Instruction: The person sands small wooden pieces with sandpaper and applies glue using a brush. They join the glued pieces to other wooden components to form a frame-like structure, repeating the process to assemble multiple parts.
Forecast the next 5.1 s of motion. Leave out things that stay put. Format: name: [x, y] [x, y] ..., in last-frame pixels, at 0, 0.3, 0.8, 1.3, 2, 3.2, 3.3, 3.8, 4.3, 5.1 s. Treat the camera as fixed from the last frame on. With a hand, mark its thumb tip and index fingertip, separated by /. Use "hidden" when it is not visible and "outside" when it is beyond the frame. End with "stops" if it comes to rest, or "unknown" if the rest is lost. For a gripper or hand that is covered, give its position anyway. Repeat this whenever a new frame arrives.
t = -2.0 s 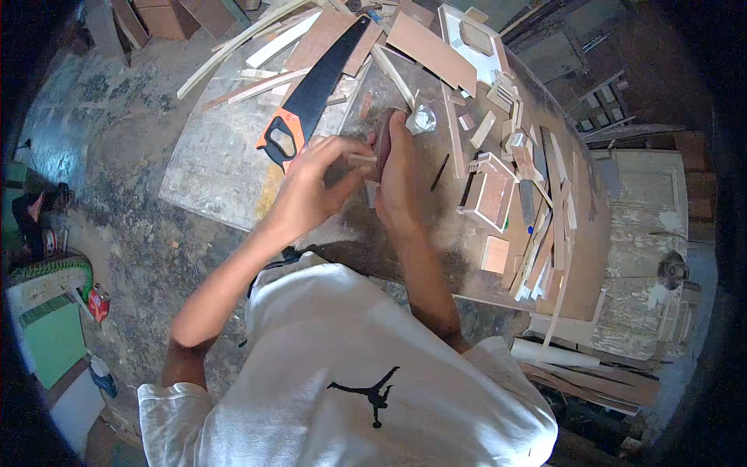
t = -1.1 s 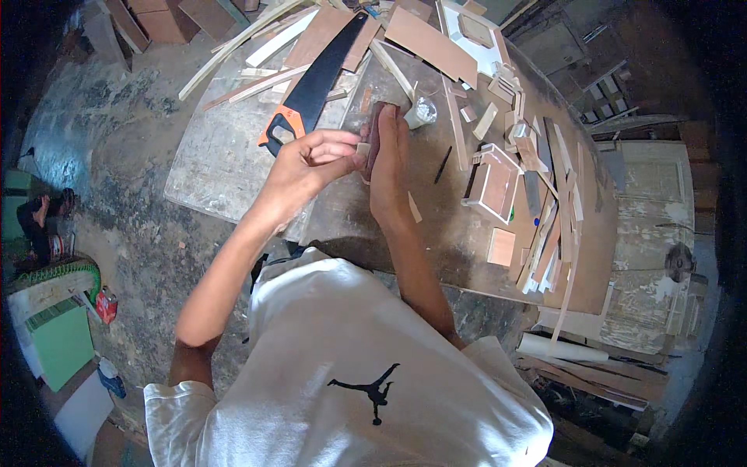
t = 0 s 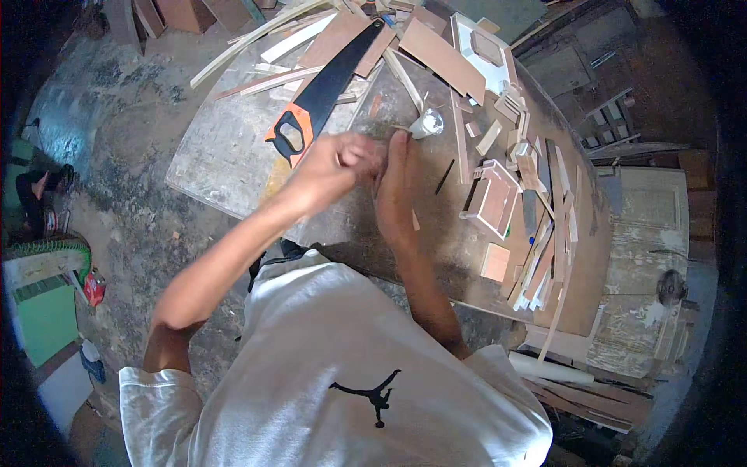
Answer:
small wooden block: [371, 158] [376, 167] [379, 180] [367, 176] [357, 163] [374, 163] [369, 161] [369, 168] [377, 164] [372, 151]
maroon sandpaper block: [384, 161] [392, 158] [394, 162] [379, 170] [368, 164] [388, 151] [377, 164] [383, 161] [390, 150] [385, 144]
left hand: [377, 177]/[381, 166] [373, 176]/[378, 169] [375, 189]/[382, 181] [361, 185]/[371, 176] [353, 169]/[360, 162] [368, 173]/[373, 157] [364, 170]/[370, 154] [366, 170]/[373, 158] [366, 169]/[379, 152] [365, 146]/[375, 137]
right hand: [401, 137]/[388, 136] [404, 135]/[396, 133] [412, 136]/[399, 137] [392, 144]/[378, 153] [373, 146]/[372, 150] [405, 130]/[387, 131] [400, 136]/[383, 135] [399, 136]/[376, 147] [406, 132]/[380, 141] [404, 120]/[375, 129]

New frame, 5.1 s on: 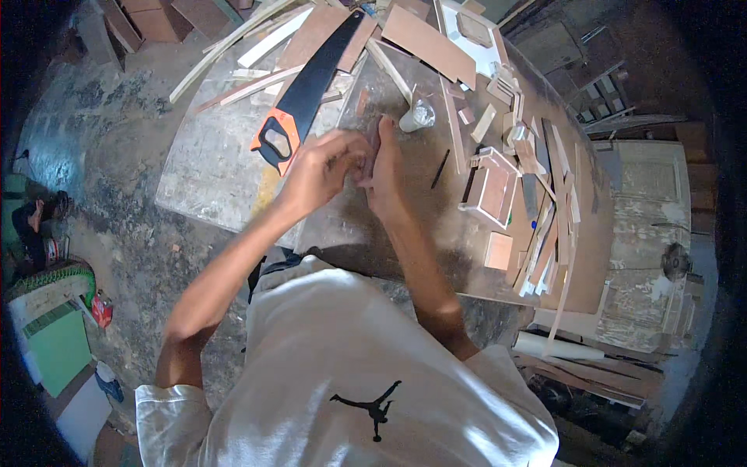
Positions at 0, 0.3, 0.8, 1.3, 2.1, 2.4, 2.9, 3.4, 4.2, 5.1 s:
small wooden block: [360, 158] [359, 163] [353, 158] [355, 157] [359, 163] [338, 147] [305, 161] [304, 170] [340, 192] [340, 175]
maroon sandpaper block: [373, 147] [374, 143] [368, 142] [369, 153] [371, 141] [412, 128] [383, 164] [363, 184] [363, 175] [357, 160]
left hand: [352, 153]/[361, 142] [352, 167]/[361, 153] [348, 163]/[355, 150] [348, 160]/[355, 150] [355, 169]/[361, 159] [334, 159]/[337, 143] [302, 172]/[307, 154] [298, 184]/[302, 162] [336, 205]/[337, 182] [332, 187]/[333, 161]
right hand: [391, 120]/[362, 131] [388, 120]/[361, 133] [385, 118]/[354, 134] [381, 123]/[352, 138] [382, 119]/[358, 130] [429, 100]/[407, 113] [398, 132]/[378, 145] [381, 142]/[357, 151] [379, 137]/[354, 137] [357, 137]/[353, 120]

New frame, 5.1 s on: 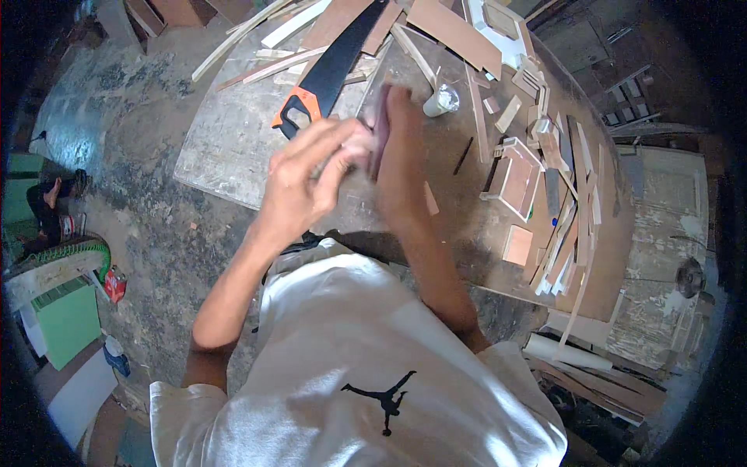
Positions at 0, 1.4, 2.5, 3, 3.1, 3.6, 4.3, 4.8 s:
small wooden block: [361, 144] [368, 135] [370, 135] [368, 136] [367, 139] [363, 131] [354, 155] [323, 131]
maroon sandpaper block: [379, 132] [388, 124] [390, 132] [387, 123] [386, 126] [382, 132] [433, 153] [413, 157]
left hand: [352, 155]/[355, 129] [358, 146]/[366, 119] [362, 149]/[370, 123] [359, 147]/[367, 121] [360, 150]/[365, 124] [357, 140]/[361, 113] [348, 170]/[351, 134] [321, 149]/[320, 117]
right hand: [380, 108]/[377, 93] [415, 91]/[383, 92] [410, 85]/[382, 91] [404, 78]/[377, 86] [398, 88]/[375, 95] [394, 87]/[368, 93] [461, 122]/[433, 129] [434, 125]/[412, 134]

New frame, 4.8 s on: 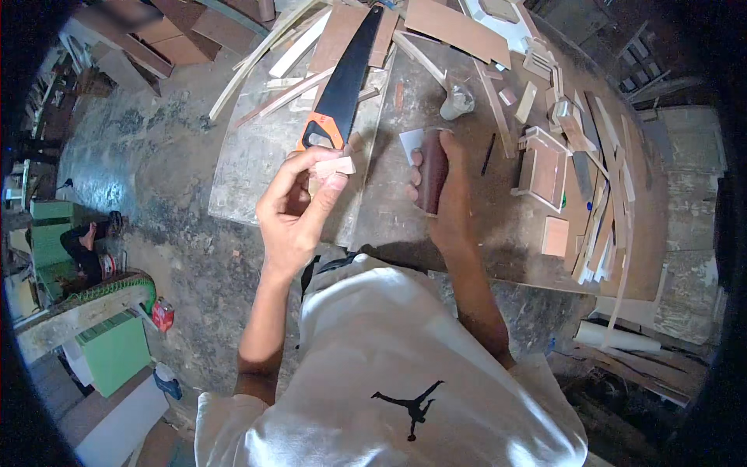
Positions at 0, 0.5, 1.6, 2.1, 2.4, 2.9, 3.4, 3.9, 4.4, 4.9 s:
small wooden block: [336, 167] [321, 168] [371, 184] [375, 184] [376, 179] [377, 177] [379, 176] [368, 164] [347, 159] [336, 156]
maroon sandpaper block: [432, 172] [392, 183] [388, 171] [394, 163] [394, 168] [395, 142] [394, 136] [400, 181] [415, 197] [404, 197]
left hand: [338, 183]/[331, 154] [324, 182]/[322, 155] [369, 197]/[368, 173] [371, 191]/[373, 170] [375, 191]/[375, 167] [370, 188]/[372, 163] [370, 184]/[372, 162] [367, 175]/[367, 152] [344, 173]/[348, 145] [348, 170]/[339, 144]
right hand: [446, 136]/[427, 147] [397, 140]/[379, 146] [398, 112]/[375, 125] [403, 123]/[377, 129] [403, 121]/[382, 122] [405, 118]/[376, 122] [402, 98]/[377, 113] [421, 135]/[391, 153] [436, 155]/[409, 168] [419, 151]/[396, 166]

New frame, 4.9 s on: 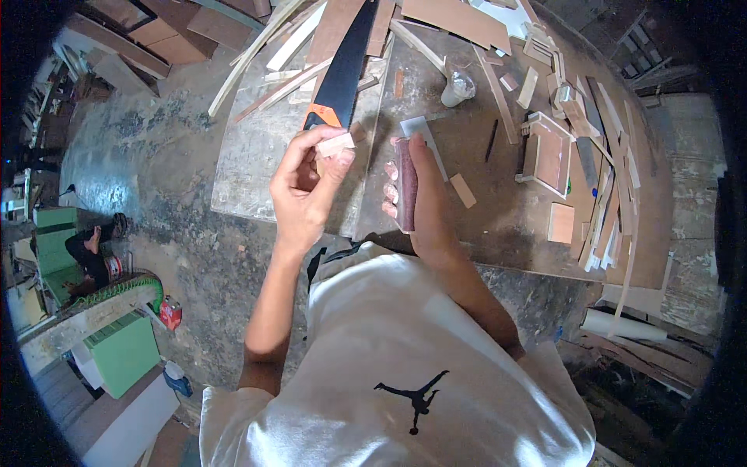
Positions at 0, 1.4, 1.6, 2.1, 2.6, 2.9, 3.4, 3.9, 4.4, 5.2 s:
small wooden block: [335, 145] [359, 156] [382, 183] [361, 168] [370, 163] [366, 169] [367, 174] [371, 179] [370, 168] [362, 164]
maroon sandpaper block: [406, 184] [378, 173] [400, 133] [405, 162] [392, 167] [388, 171] [384, 177] [386, 151] [384, 168] [376, 163]
left hand: [348, 158]/[338, 133] [363, 171]/[363, 148] [384, 195]/[384, 174] [363, 174]/[369, 156] [372, 176]/[372, 154] [370, 182]/[364, 157] [368, 182]/[367, 161] [371, 184]/[369, 165] [367, 178]/[368, 155] [360, 179]/[361, 155]
right hand: [420, 137]/[397, 154] [385, 127]/[361, 139] [409, 82]/[383, 98] [415, 116]/[390, 124] [397, 121]/[378, 127] [396, 125]/[374, 133] [396, 126]/[376, 134] [382, 118]/[381, 106] [386, 124]/[378, 126] [391, 105]/[374, 120]

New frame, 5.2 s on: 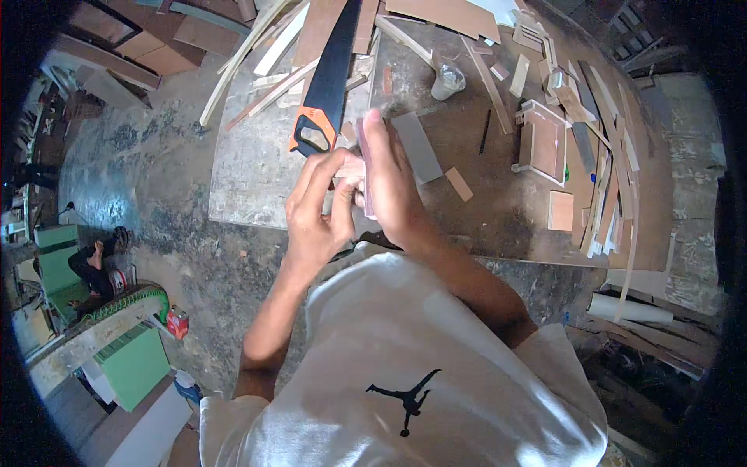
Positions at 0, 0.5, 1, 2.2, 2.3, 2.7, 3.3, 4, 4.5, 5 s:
small wooden block: [351, 168] [318, 171] [350, 215] [460, 182] [459, 181] [478, 184] [487, 188] [494, 185] [498, 178] [514, 152]
maroon sandpaper block: [365, 166] [397, 173] [455, 132] stops
small rectangular plywood piece: [459, 183] [459, 183] [459, 183] [467, 177] [471, 169] [485, 174] [495, 181] [502, 178] [510, 173] [542, 155]
left hand: [350, 183]/[350, 159] [319, 189]/[319, 175] [354, 215]/[351, 206] [464, 192]/[454, 179] [465, 190]/[455, 178] [479, 196]/[472, 180] [487, 200]/[484, 183] [492, 196]/[491, 179] [497, 190]/[496, 172] [516, 161]/[513, 150]
right hand: [376, 106]/[362, 122] [397, 142]/[396, 153] [449, 144]/[461, 122] [470, 190]/[475, 170] [476, 184]/[470, 173] [496, 189]/[482, 182] [506, 196]/[493, 189] [512, 195]/[498, 186] [519, 191]/[508, 178] [535, 168]/[539, 161]

